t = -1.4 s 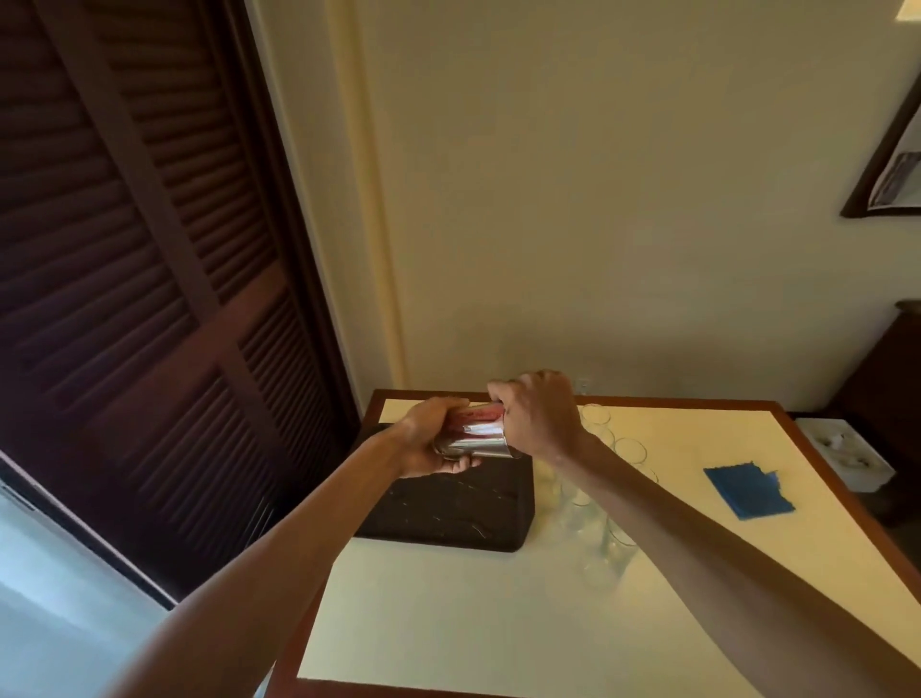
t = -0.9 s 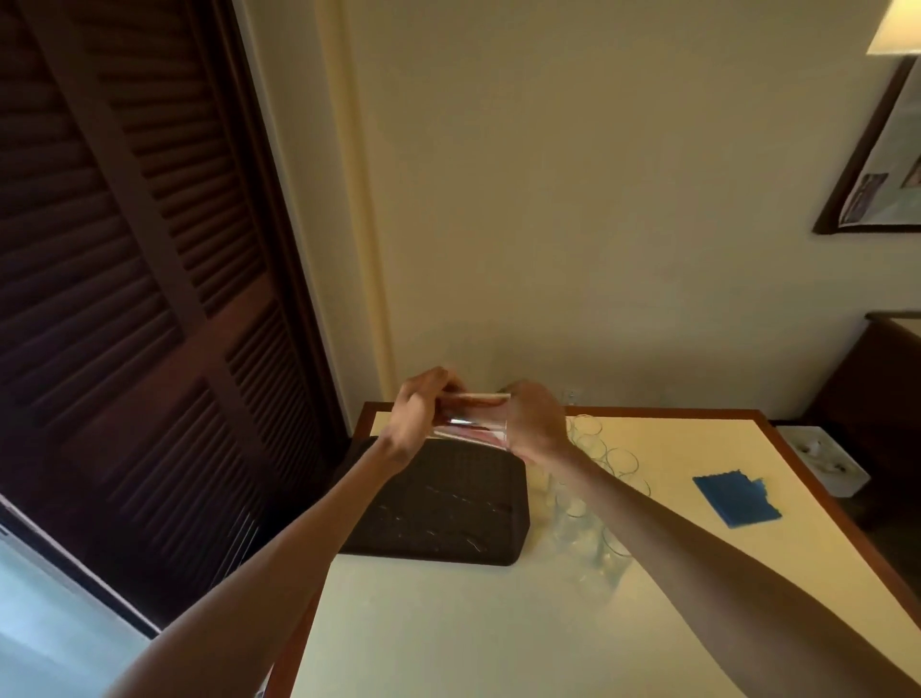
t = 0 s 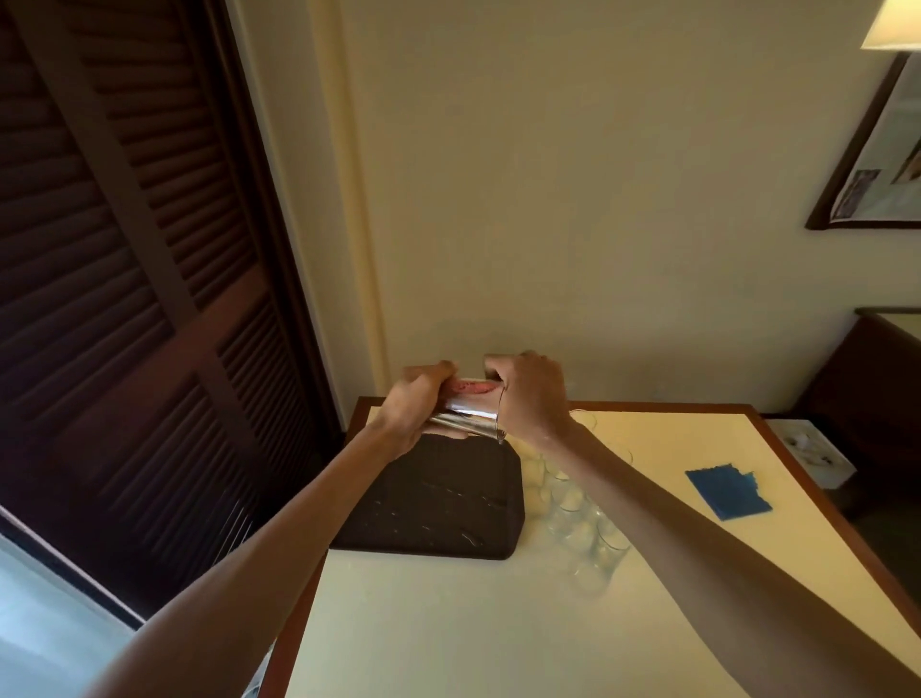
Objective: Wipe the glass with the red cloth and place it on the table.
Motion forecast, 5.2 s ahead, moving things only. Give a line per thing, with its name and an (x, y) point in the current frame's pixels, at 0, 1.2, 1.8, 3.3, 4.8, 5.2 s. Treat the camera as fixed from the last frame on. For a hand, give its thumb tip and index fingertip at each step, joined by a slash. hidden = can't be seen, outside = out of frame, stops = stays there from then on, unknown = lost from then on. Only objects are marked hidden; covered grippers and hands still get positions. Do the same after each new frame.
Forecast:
clear drinking glass: (466, 407) (457, 387) (456, 379) (453, 386) (463, 477) (523, 547)
red cloth: (479, 396) (470, 383) (476, 392) (464, 382) (558, 496) (606, 574)
left hand: (454, 365)/(462, 392) (439, 338)/(446, 370) (438, 325)/(442, 362) (443, 347)/(454, 363) (455, 442)/(455, 465) (554, 564)/(530, 535)
right hand: (493, 384)/(494, 388) (475, 378)/(479, 371) (464, 379)/(473, 385) (478, 368)/(480, 372) (547, 461)/(548, 484) (598, 545)/(599, 562)

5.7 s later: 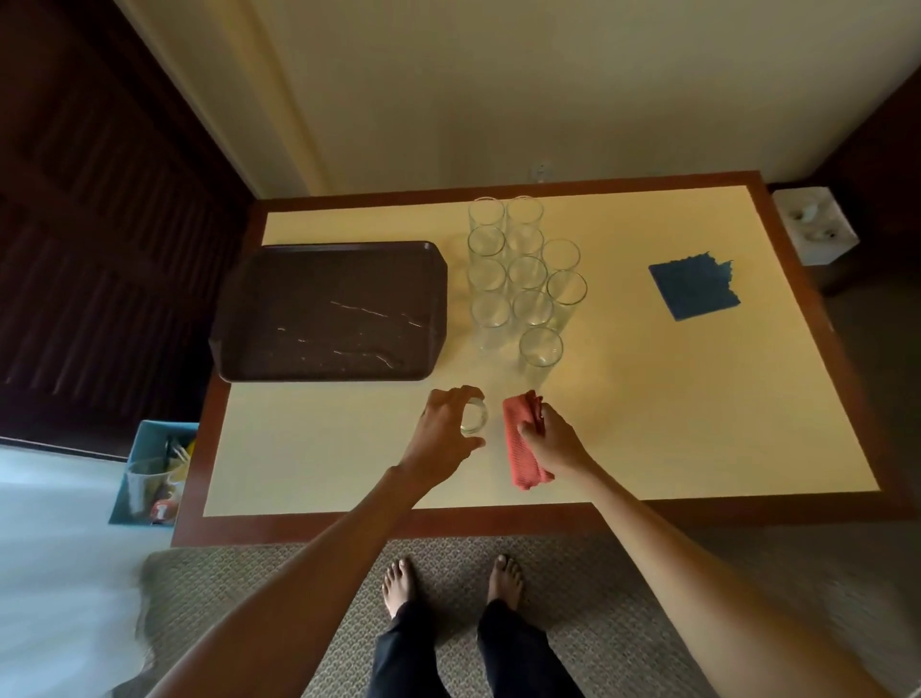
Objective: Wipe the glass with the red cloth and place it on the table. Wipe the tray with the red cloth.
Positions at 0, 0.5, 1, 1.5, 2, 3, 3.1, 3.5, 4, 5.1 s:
red cloth: (524, 439) (526, 440) (531, 416) (418, 318) (302, 275) (277, 274) (278, 269) (282, 264) (339, 269) (387, 310)
left hand: (484, 447)/(477, 398) (492, 447)/(486, 400) (488, 405)/(485, 372) (407, 273)/(404, 287) (244, 236)/(256, 238) (252, 265)/(247, 247) (264, 265)/(252, 247) (301, 271)/(284, 248) (361, 268)/(345, 249) (405, 313)/(419, 301)
right hand: (519, 422)/(527, 419) (521, 424)/(529, 419) (527, 400)/(531, 398) (408, 305)/(416, 291) (295, 233)/(310, 237) (286, 252)/(301, 251) (299, 247)/(308, 249) (407, 256)/(417, 243) (437, 257)/(439, 262) (444, 266)/(435, 258)

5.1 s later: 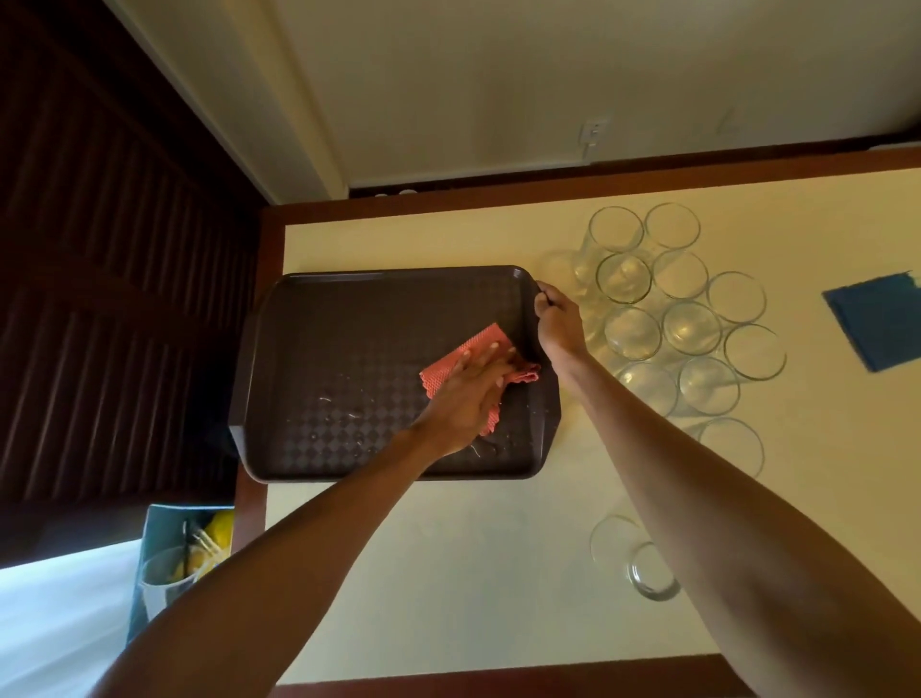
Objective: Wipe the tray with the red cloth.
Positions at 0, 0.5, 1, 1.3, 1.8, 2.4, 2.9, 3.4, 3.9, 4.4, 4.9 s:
red cloth: (473, 374) (478, 408) (477, 335) (477, 408) (468, 424) (379, 394) (351, 388) (383, 404) (478, 376) (484, 416) (358, 370)
left hand: (500, 380)/(515, 358) (504, 444)/(524, 420) (511, 357)/(513, 317) (507, 440)/(525, 409) (494, 459)/(522, 431) (419, 394)/(411, 355) (385, 406)/(393, 367) (413, 431)/(425, 391) (513, 408)/(524, 367) (506, 452)/(534, 429) (398, 382)/(392, 339)
right hand: (544, 304)/(527, 290) (542, 300)/(526, 295) (543, 302)/(524, 297) (540, 300)/(522, 299) (528, 328)/(548, 309) (529, 338)/(555, 304) (533, 338)/(555, 303) (533, 338)/(557, 303) (549, 335)/(552, 309) (550, 334)/(550, 308) (542, 341)/(553, 306)

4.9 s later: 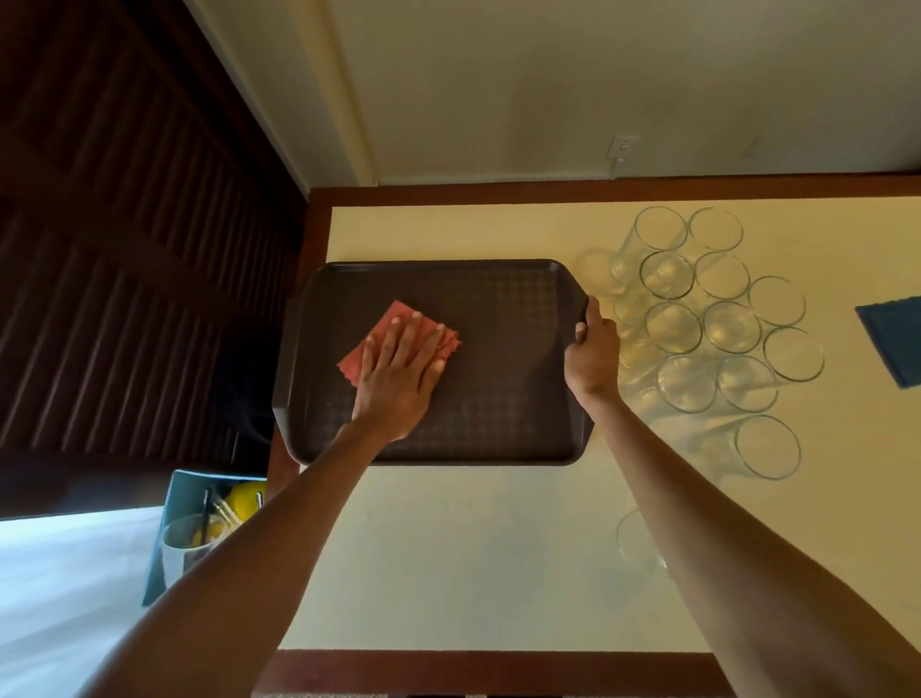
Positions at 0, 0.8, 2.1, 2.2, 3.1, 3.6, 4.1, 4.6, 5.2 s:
red cloth: (397, 347) (382, 398) (356, 317) (354, 354) (358, 337) (410, 356) (405, 359) (399, 351) (675, 281)
left hand: (435, 361)/(432, 320) (396, 426)/(412, 387) (379, 336)/(373, 299) (376, 380)/(373, 339) (381, 354)/(376, 317) (439, 394)/(442, 350) (386, 362)/(393, 352) (371, 324)/(383, 317) (673, 249)/(670, 221)
right hand: (578, 332)/(590, 299) (457, 350)/(473, 314) (444, 360)/(472, 314) (445, 360)/(472, 315) (447, 361)/(470, 317) (468, 339)/(474, 311) (469, 332)/(474, 309) (407, 346)/(411, 350) (765, 246)/(744, 254)

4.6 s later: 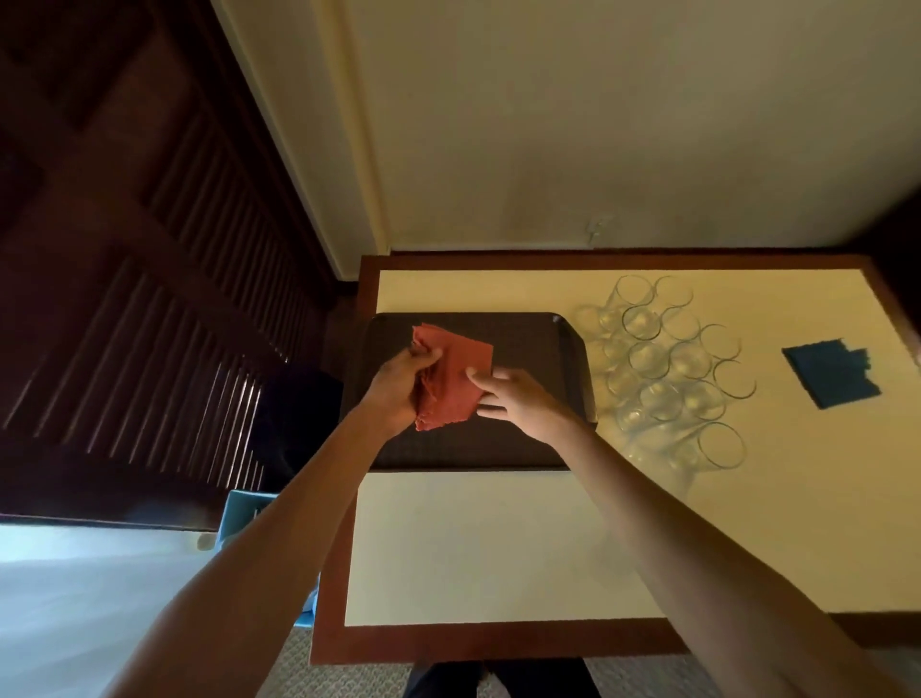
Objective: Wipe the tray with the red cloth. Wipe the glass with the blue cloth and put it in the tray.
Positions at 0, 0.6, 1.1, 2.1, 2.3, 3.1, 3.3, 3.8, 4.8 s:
clear drinking glass: hidden (669, 525) (669, 525) (669, 525) (669, 525) (669, 525) (669, 525) (669, 525) (505, 437)
red cloth: (450, 377) (656, 325) (825, 384) (767, 411) (795, 411) (771, 417) stops
blue cloth: (830, 373) (830, 373) (830, 373) (830, 373) (811, 371) (855, 365) (829, 355) (728, 462) (582, 396)
left hand: (441, 353)/(445, 350) (649, 303)/(646, 286) (839, 374)/(818, 351) (796, 392)/(755, 378) (823, 381)/(803, 361) (892, 333)/(894, 317) (855, 336)/(860, 317) (719, 528)/(677, 483) (514, 443)/(497, 408)
right hand: (468, 369)/(465, 375) (704, 302)/(694, 307) (873, 367)/(864, 368) (831, 407)/(820, 402) (836, 398)/(843, 381) outside outside (792, 437)/(807, 459) (600, 355)/(602, 368)

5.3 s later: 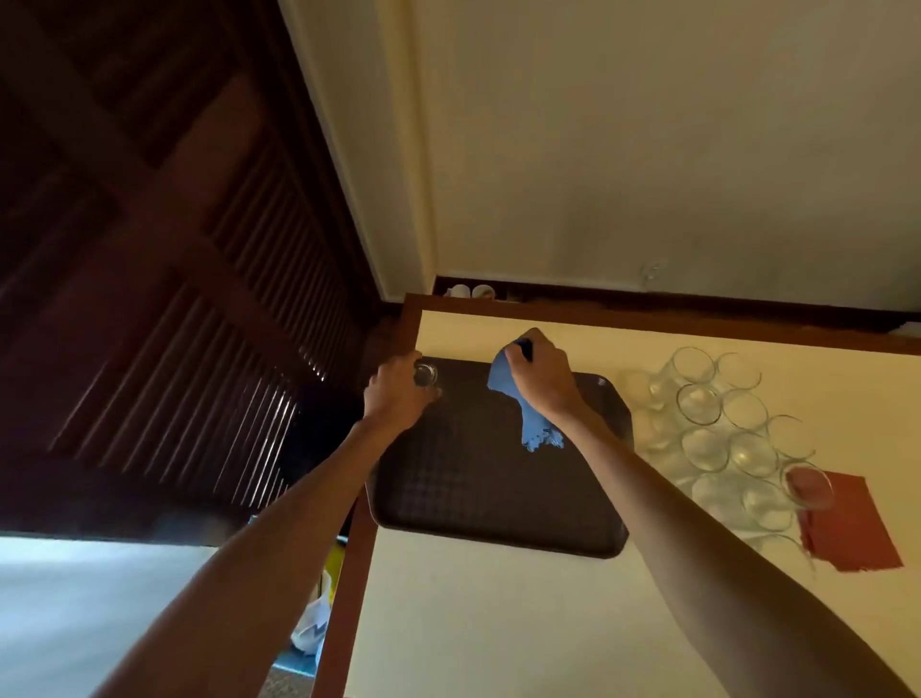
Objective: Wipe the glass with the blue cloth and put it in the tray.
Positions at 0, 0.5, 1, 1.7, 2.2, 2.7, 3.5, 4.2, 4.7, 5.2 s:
clear drinking glass: (426, 380) (424, 359) stops
blue cloth: (525, 397) (513, 381) (521, 383) (891, 518) outside outside (723, 407) (589, 350) (609, 336) (620, 282)
clear drinking glass: (777, 563) (777, 563) (777, 563) (777, 563) (777, 563) (865, 583) (664, 323) (570, 332) (580, 331) (583, 304)
left hand: (443, 392)/(425, 363) (436, 371)/(422, 343) (472, 363)/(473, 321) (767, 416)/(754, 427) (776, 608)/(807, 528) (883, 631)/(849, 543) (671, 284)/(721, 306) (551, 268)/(609, 292) (550, 269)/(615, 302) (567, 243)/(610, 271)
right hand: (515, 344)/(513, 352) (508, 335)/(509, 342) (507, 338)/(519, 362) (894, 501)/(844, 466) outside outside (774, 404)/(748, 294) (622, 299)/(582, 296) (657, 259)/(589, 295) (614, 271)/(646, 218)

